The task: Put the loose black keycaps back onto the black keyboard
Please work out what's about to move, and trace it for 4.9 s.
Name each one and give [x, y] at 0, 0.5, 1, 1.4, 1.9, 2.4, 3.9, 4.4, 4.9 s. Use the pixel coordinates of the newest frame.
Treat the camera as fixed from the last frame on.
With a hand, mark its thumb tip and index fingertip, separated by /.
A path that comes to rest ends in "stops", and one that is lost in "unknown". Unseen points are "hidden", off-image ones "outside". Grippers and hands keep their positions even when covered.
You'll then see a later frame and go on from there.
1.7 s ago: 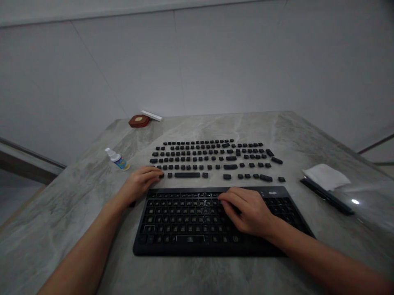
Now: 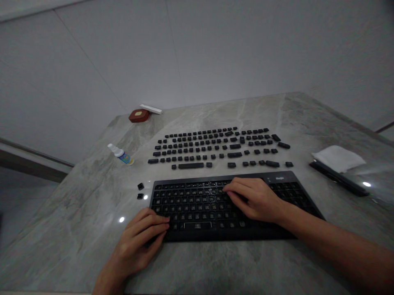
small black keycap: [140, 186] [140, 186] [140, 186] [140, 186] [140, 186] [140, 186] [185, 177] [196, 183] [219, 165]
small black keycap: [140, 196] [140, 196] [140, 196] [140, 196] [140, 196] [140, 196] [182, 186] [191, 192] [190, 183]
left hand: [162, 230]/[170, 228] [161, 229]/[169, 228] [161, 230]/[169, 230] [161, 230]/[169, 229] [160, 231]/[169, 230] [165, 229]/[170, 233] [184, 175]/[191, 179] [195, 180]/[201, 184] [191, 186]/[195, 177]
right hand: [231, 193]/[224, 192] [231, 192]/[224, 193] [231, 193]/[224, 193] [231, 193]/[224, 193] [231, 193]/[224, 193] [230, 195]/[223, 195] [199, 190]/[195, 174] [199, 187]/[193, 180] [220, 167]/[220, 168]

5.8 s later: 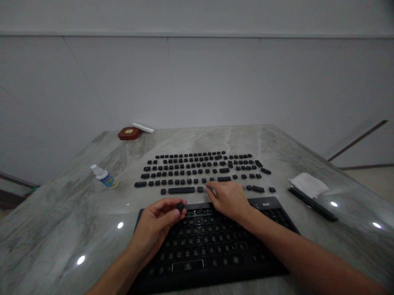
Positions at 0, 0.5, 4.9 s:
small black keycap: [180, 206] [154, 168] hidden
left hand: [182, 211]/[181, 202] [156, 171]/[156, 168] unknown
right hand: [208, 190]/[207, 186] [200, 204]/[196, 205] unknown

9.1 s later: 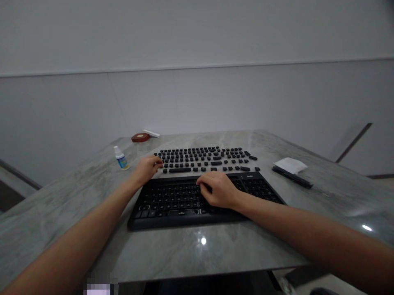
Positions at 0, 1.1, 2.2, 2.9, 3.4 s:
small black keycap: [165, 170] [165, 170] [162, 213] stops
left hand: [163, 165]/[163, 167] [167, 170]/[168, 168] [160, 221]/[161, 218] [159, 220]/[162, 217] [159, 222]/[159, 214]
right hand: [203, 186]/[198, 186] [203, 191]/[198, 194] [200, 198]/[198, 201] stops

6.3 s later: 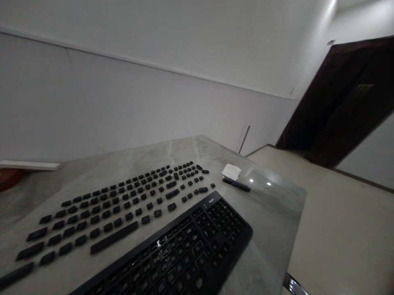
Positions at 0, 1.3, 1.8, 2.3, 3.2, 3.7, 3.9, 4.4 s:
black spacebar keycap: [114, 238] [114, 238] [114, 238] [114, 238] [108, 242] [108, 236] [117, 291] outside

